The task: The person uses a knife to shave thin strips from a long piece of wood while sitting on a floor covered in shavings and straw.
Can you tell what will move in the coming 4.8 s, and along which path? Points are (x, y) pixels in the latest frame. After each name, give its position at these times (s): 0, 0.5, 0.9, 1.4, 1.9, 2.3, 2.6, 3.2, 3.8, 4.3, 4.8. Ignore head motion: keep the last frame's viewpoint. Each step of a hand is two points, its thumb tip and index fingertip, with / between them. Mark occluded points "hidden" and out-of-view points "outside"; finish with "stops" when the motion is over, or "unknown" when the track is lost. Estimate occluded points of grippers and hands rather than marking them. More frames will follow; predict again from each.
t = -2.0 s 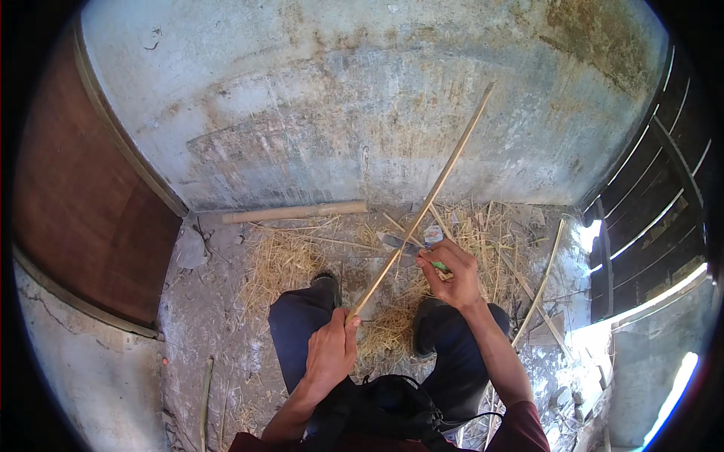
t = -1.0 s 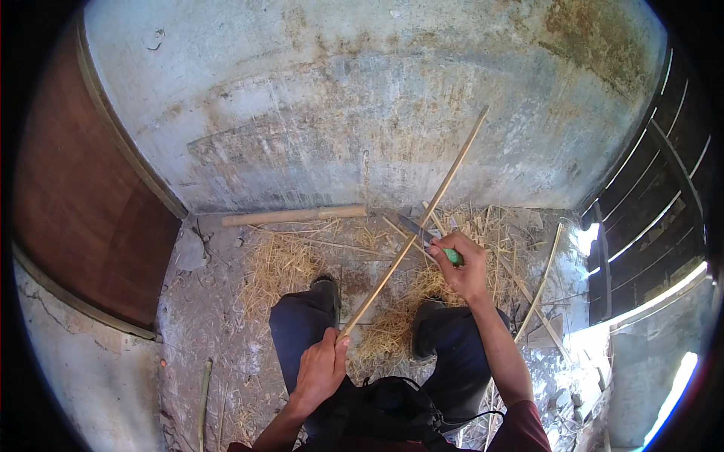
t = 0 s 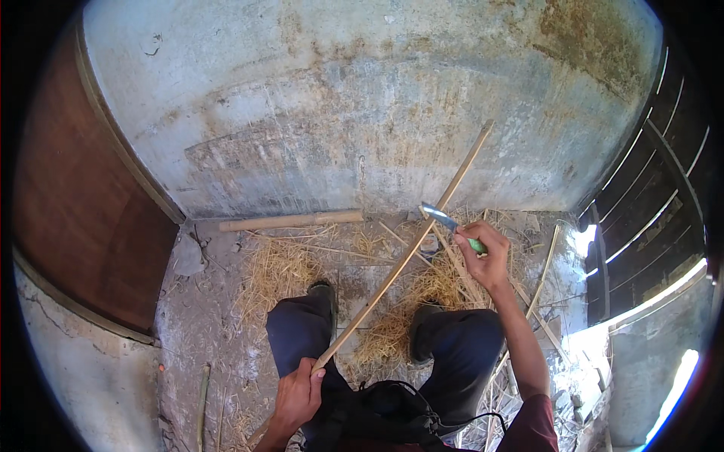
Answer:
long flat bamboo strip: (404, 260) (401, 262) (392, 257) (364, 235) (415, 248) (422, 247) (417, 250) (403, 242) (407, 234) (406, 230) (390, 223)
knife with green handle: (455, 228) (449, 228) (475, 207) (459, 237) (434, 249) (438, 246) (432, 246) (402, 285) (387, 303) (382, 305) (388, 300)
left hand: (319, 370)/(316, 368) (319, 370)/(314, 369) (314, 372)/(311, 372) (309, 342)/(319, 359) (350, 337)/(355, 356) (369, 329)/(359, 326) (367, 320)/(363, 328) (374, 315)/(363, 312) (388, 321)/(371, 305) (383, 312)/(374, 307) (377, 307)/(360, 292)
right hand: (456, 239)/(459, 237) (450, 236)/(454, 233) (480, 213)/(484, 215) (444, 243)/(450, 227) (412, 267)/(406, 262) (414, 266)/(414, 263) (415, 264)/(415, 264) (404, 291)/(417, 273) (390, 311)/(400, 294) (386, 315)/(394, 299) (390, 309)/(395, 292)

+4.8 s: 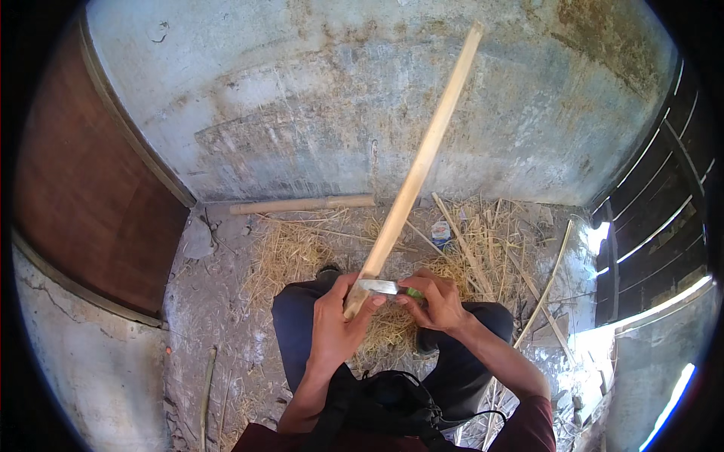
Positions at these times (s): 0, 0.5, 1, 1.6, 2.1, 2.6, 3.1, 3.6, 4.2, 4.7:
long flat bamboo strip: (400, 209) (387, 203) (387, 198) (387, 197) (393, 197) (395, 202) (396, 204) (398, 199) (396, 202) (392, 208)
knife with green handle: (396, 289) (390, 287) (391, 287) (391, 284) (394, 284) (396, 281) (398, 280) (398, 280) (401, 276) (405, 272)
left hand: (383, 296)/(367, 279) (365, 290)/(353, 277) (367, 282)/(354, 281) (368, 282)/(356, 284) (368, 284)/(354, 284) (370, 282)/(355, 287) (370, 281)/(353, 289) (370, 280)/(354, 287) (371, 281)/(352, 292) (368, 286)/(350, 292)
right hand: (398, 299)/(403, 282) (396, 299)/(396, 287) (397, 298)/(397, 287) (397, 295)/(398, 283) (400, 295)/(400, 283) (400, 292)/(401, 280) (401, 291)/(403, 281) (403, 290)/(405, 279) (404, 286)/(405, 275) (409, 282)/(410, 270)

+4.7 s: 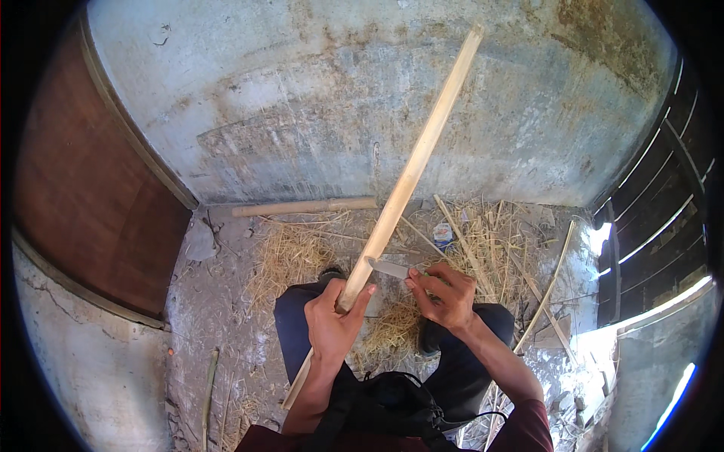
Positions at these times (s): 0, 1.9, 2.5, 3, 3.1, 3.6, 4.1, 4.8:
long flat bamboo strip: (393, 210) (395, 235) (398, 251) (389, 251) (391, 250) (384, 258) (380, 269) (355, 268)
knife with green handle: (406, 273) (444, 246) (438, 255) (436, 254) (446, 246) (452, 236) (469, 225) (470, 235)
left hand: (369, 287)/(352, 294) (363, 310)/(349, 316) (360, 325)/(345, 329) (352, 326)/(337, 331) (351, 327)/(337, 332) (343, 335)/(330, 338) (331, 348)/(316, 354) (333, 338)/(317, 343)
right hand: (410, 283)/(411, 272) (436, 259)/(439, 257) (439, 258)/(442, 257) (440, 257)/(444, 256) (445, 252)/(448, 251) (453, 243)/(457, 241) (467, 231)/(469, 229) (459, 234)/(466, 229)

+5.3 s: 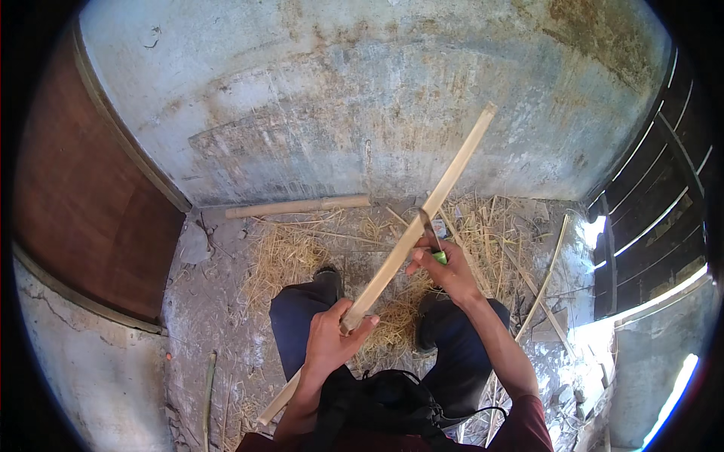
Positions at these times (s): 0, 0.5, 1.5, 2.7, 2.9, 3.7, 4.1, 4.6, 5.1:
long flat bamboo strip: (395, 261) (411, 261) (411, 249) (426, 215) (427, 217) (444, 206) (439, 203) (431, 205) (434, 209)
knife with green handle: (434, 240) (458, 228) (460, 222) (405, 290) (398, 294) (405, 289) (403, 285) (404, 277) (410, 268)
left hand: (376, 318)/(357, 316) (382, 334)/(357, 302) (349, 312)/(341, 324) (369, 311)/(370, 330) (386, 318)/(384, 308) (391, 308)/(385, 299) (389, 309)/(381, 317) (386, 305)/(385, 318) (391, 298)/(388, 315)
right hand: (415, 254)/(410, 245) (435, 240)/(434, 245) (463, 230)/(463, 218) (401, 302)/(415, 281) (395, 308)/(409, 288) (400, 301)/(413, 291) (400, 296)/(415, 288) (401, 287)/(417, 281) (408, 279)/(422, 273)

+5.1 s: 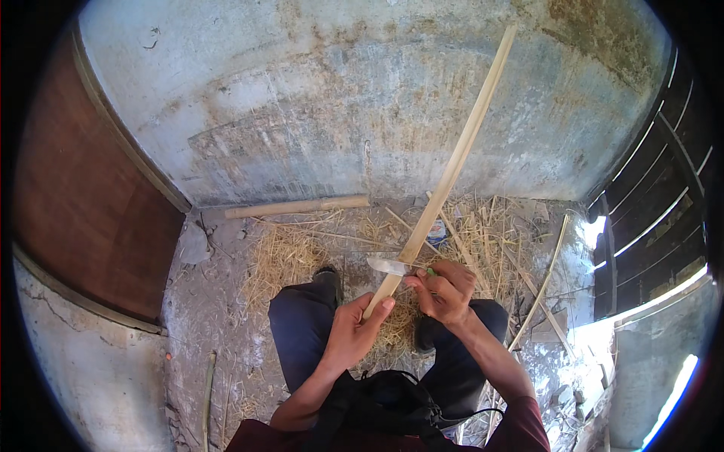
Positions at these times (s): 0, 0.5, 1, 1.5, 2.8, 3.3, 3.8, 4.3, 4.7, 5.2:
long flat bamboo strip: (432, 210) (426, 212) (418, 211) (421, 213) (422, 223) (427, 225) (433, 232) (426, 246) (417, 242) (418, 222)
knife with green handle: (407, 269) (422, 252) (407, 271) (396, 281) (409, 272) (428, 258) (451, 242) (441, 245) (418, 259) (404, 273)
left hand: (389, 300)/(386, 316) (379, 306)/(379, 323) (365, 307)/(359, 332) (373, 307)/(368, 332) (378, 319)/(371, 326) (374, 326)/(362, 334) (376, 320)/(357, 329) (391, 294)/(366, 273) (385, 275)/(381, 286) (398, 289)/(391, 281)
right hand: (406, 280)/(420, 275) (440, 251)/(453, 255) (405, 279)/(420, 272) (396, 291)/(407, 284) (408, 278)/(420, 280) (420, 264)/(438, 257) (425, 253)/(422, 255) (417, 258)/(414, 259) (414, 269)/(418, 258) (403, 283)/(416, 270)

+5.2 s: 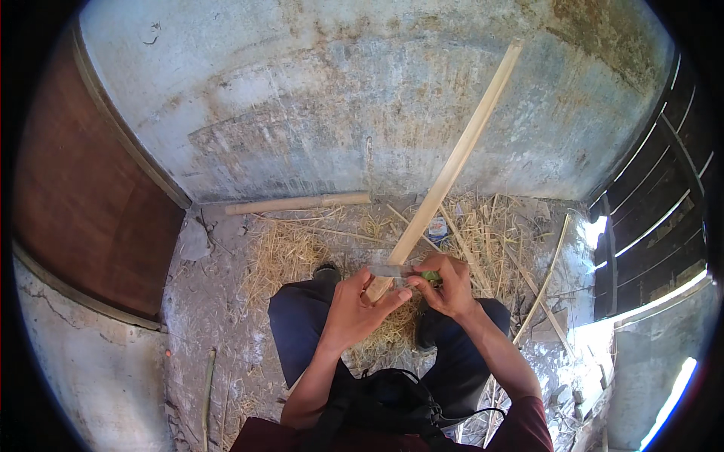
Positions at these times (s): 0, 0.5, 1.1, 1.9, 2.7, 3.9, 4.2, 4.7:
knife with green handle: (407, 271) (402, 283) (402, 286) (404, 279) (413, 274) (403, 286) stops
left hand: (401, 288)/(394, 279) (407, 293)/(405, 286) (407, 294)/(406, 290) (407, 292)/(398, 289) (400, 298)/(389, 300) (402, 296)/(405, 291) stops
right hand: (406, 281)/(419, 268) (404, 294)/(411, 283) (403, 296)/(413, 286) (405, 286)/(419, 282) (409, 285)/(424, 276) (404, 298)/(412, 288) stops

